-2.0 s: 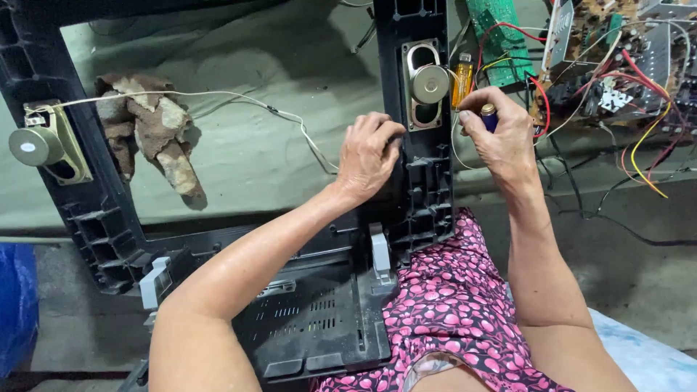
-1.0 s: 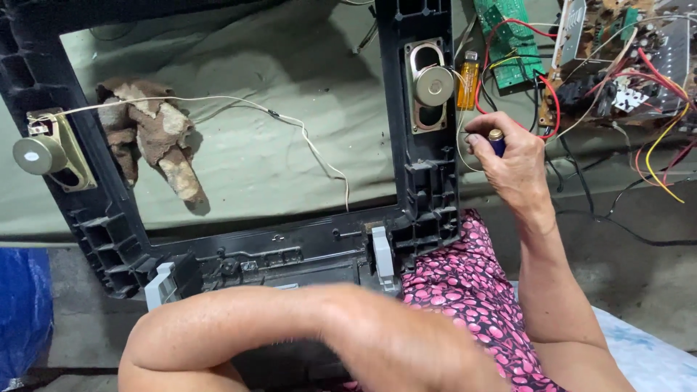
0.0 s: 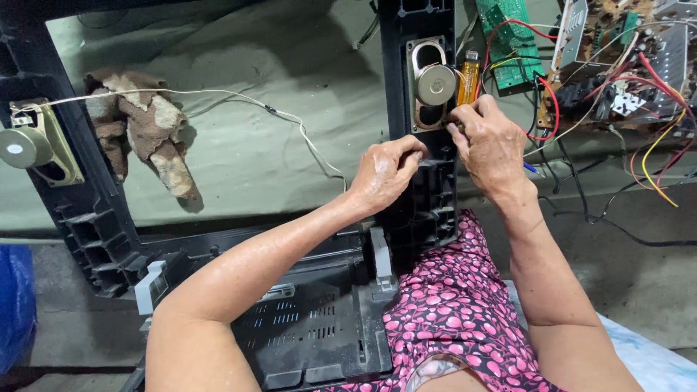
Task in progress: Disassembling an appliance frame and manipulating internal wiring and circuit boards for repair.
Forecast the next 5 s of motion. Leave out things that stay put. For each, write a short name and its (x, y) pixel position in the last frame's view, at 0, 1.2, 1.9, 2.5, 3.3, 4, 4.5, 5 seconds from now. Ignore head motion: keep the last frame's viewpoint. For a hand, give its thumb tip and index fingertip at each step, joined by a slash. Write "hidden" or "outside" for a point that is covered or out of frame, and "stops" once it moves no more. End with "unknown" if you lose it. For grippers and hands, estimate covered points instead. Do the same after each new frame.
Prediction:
blue screwdriver with brass cap: (527, 167) (528, 117) (496, 150) (485, 166) (568, 156) (489, 119) (477, 116) (483, 115)
left hand: (418, 156)/(427, 156) (422, 153)/(429, 148) (435, 149)/(444, 141) (431, 143)/(436, 143) (422, 144)/(418, 149) (408, 159)/(417, 147) stops
right hand: (451, 126)/(455, 120) (508, 107)/(504, 98) (479, 148)/(477, 140) (469, 163)/(465, 156) (541, 138)/(544, 140) (489, 102)/(488, 101) (475, 93)/(480, 94) (479, 94)/(482, 94)

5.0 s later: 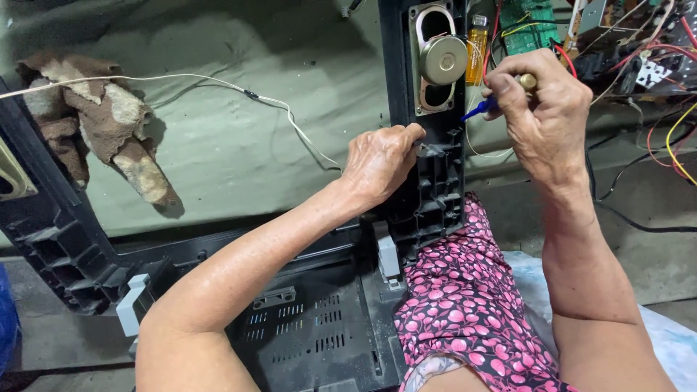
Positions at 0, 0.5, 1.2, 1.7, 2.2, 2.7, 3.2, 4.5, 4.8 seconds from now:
blue screwdriver with brass cap: (493, 102) (493, 103) (484, 129) (502, 130) (536, 138) (535, 149) (520, 146) (527, 153) (527, 154)
left hand: (407, 148)/(415, 139) (405, 150)/(415, 137) (418, 129)/(419, 131) (433, 134)/(428, 137) (425, 129)/(417, 134) (462, 138)/(465, 136) (451, 141)/(454, 145) (413, 130)/(409, 128) (414, 130)/(410, 129)
right hand: (490, 77)/(492, 77) (495, 77)/(495, 78) (484, 106)/(485, 109) (506, 115)/(504, 113) (559, 119)/(552, 120) (501, 144)/(493, 117) (480, 139)/(476, 130) (450, 112)/(456, 100) (448, 114)/(458, 102)

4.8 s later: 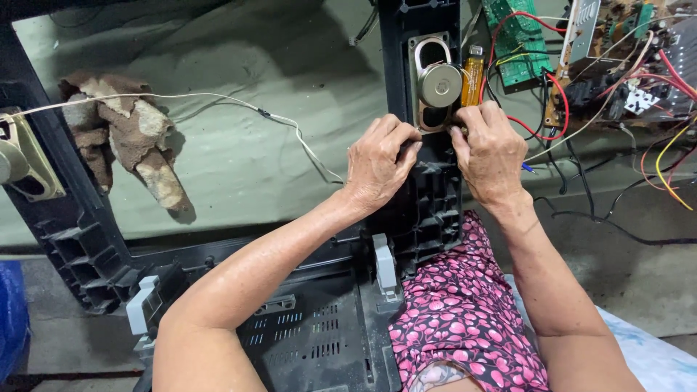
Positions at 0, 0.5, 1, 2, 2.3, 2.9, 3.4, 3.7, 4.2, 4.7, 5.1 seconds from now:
blue screwdriver with brass cap: (525, 166) (526, 165) (537, 155) (571, 123) (565, 136) (563, 137) (543, 142) (542, 142) (552, 129) (529, 128) (508, 131)
left hand: (419, 141)/(415, 140) (419, 144)/(416, 142) (419, 143)/(415, 143) (441, 130)/(445, 125) (447, 129)/(452, 127) (448, 128)/(446, 130) (450, 123)/(446, 128) (450, 118)/(444, 129) (444, 120)/(442, 126) stops
right hand: (451, 128)/(460, 117) (449, 129)/(461, 119) (450, 130)/(461, 116) (543, 122)/(544, 101) (544, 124)/(547, 110) (547, 122)/(557, 103) (533, 122)/(546, 105) (537, 125)/(549, 108) (542, 127)/(560, 108) (528, 132)/(536, 112) (506, 131)/(516, 112)

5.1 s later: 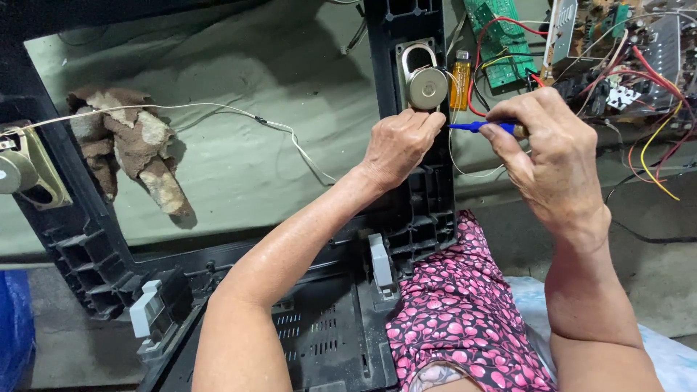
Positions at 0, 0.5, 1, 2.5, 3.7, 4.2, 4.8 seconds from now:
blue screwdriver with brass cap: (488, 128) (484, 127) (482, 129) (476, 131) (474, 141) (473, 146) (480, 137)
right hand: (486, 129)/(493, 110) (480, 128)/(486, 112) (474, 126)/(484, 112) (464, 129)/(482, 120) (484, 154)/(482, 132) (489, 159)/(482, 134) (480, 146)/(485, 128)

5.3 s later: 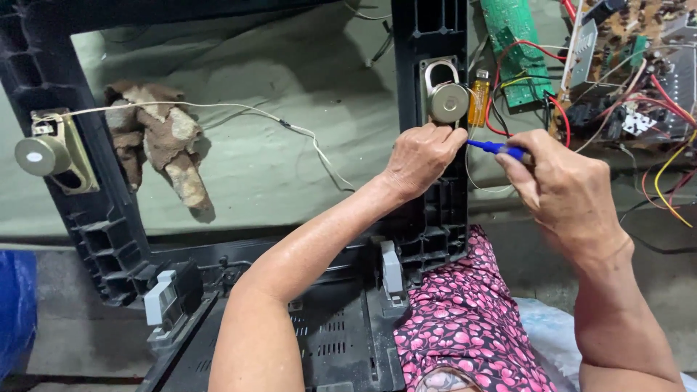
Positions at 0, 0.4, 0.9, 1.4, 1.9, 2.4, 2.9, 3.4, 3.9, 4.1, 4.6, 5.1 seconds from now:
blue screwdriver with brass cap: (500, 149) (494, 143) (495, 146) (497, 154) (494, 156) (496, 154) (497, 152) (492, 131) hidden hidden hidden (520, 149)
left hand: (452, 133)/(450, 139) (449, 132)/(446, 137) (450, 133)/(449, 135) (452, 134)/(448, 137) (450, 134)/(448, 137) (453, 132)/(450, 135) (454, 134)/(452, 136) (578, 325)/(594, 332) (676, 368)/outside outside/(688, 388) outside (618, 319)/(592, 317)
right hand: (506, 160)/(515, 142) (509, 147)/(511, 135) (505, 153)/(519, 136) (509, 168)/(506, 131) (499, 164)/(506, 129) (509, 170)/(504, 140) (512, 168)/(507, 143) (526, 125)/(523, 119) (521, 138)/(528, 144) (517, 127)/(531, 135) (491, 108)/(499, 114) (525, 114)/(536, 122)

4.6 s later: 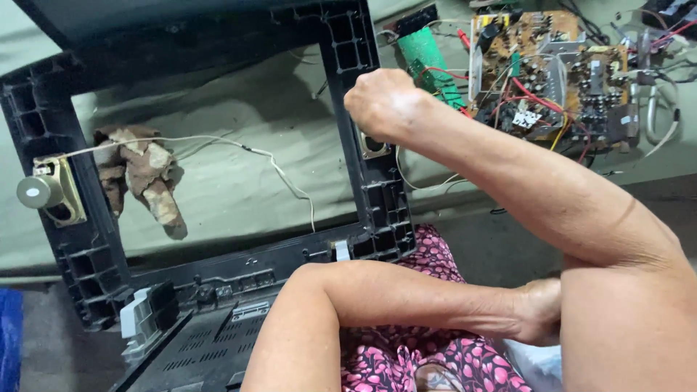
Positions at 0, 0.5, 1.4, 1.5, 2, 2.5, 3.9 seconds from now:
blue screwdriver with brass cap: hidden (390, 138) (389, 148) (392, 147) (391, 144) (390, 153) (390, 136)
left hand: (595, 297)/(605, 297) (467, 254)/(464, 263) (388, 156)/(388, 135) (389, 155)/(391, 136) (395, 151)/(391, 141) (392, 159)/(396, 144) (389, 149)/(390, 133)
right hand: (369, 111)/(378, 115) (386, 112)/(396, 117) (397, 147)/(416, 152) (397, 145)/(417, 148) (397, 141)/(413, 134) (397, 158)/(393, 132) (398, 134)/(406, 126)

